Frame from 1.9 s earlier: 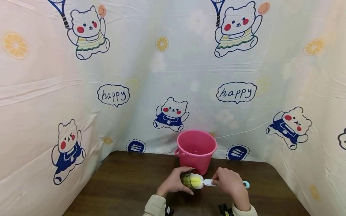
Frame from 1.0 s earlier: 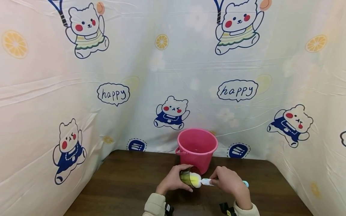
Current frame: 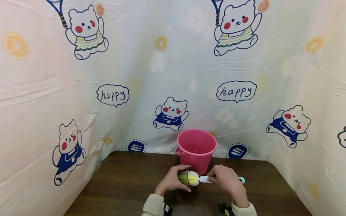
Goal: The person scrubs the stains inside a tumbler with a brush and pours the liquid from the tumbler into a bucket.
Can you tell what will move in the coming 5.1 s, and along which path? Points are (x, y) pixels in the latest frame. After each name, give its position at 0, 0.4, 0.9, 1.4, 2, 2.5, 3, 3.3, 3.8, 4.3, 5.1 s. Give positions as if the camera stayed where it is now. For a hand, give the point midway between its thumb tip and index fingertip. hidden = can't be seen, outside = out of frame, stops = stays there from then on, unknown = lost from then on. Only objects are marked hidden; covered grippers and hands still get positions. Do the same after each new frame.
sponge brush with blue-white handle: (206, 179) (207, 179) (208, 183) (209, 179) (208, 181) (209, 179) (210, 177) (210, 179) (210, 180) (212, 179) (214, 181)
right hand: (202, 181) (203, 181) (205, 185) (205, 182) (204, 182) (206, 181) (207, 181) (206, 183) (206, 182) (208, 182) (210, 184)

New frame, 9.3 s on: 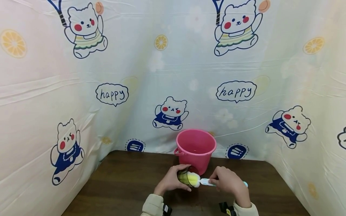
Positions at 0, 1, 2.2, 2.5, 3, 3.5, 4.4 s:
green translucent tumbler: (184, 178) (184, 176) (184, 177) (182, 176) (182, 175) (183, 175) (180, 170)
sponge brush with blue-white handle: (208, 182) (209, 182) (206, 181) (206, 175) (207, 178) (207, 179) (213, 175)
left hand: (186, 176) (187, 176) (186, 177) (185, 175) (185, 174) (185, 175) (182, 169)
right hand: (205, 185) (205, 183) (202, 185) (202, 180) (202, 181) (203, 183) (209, 179)

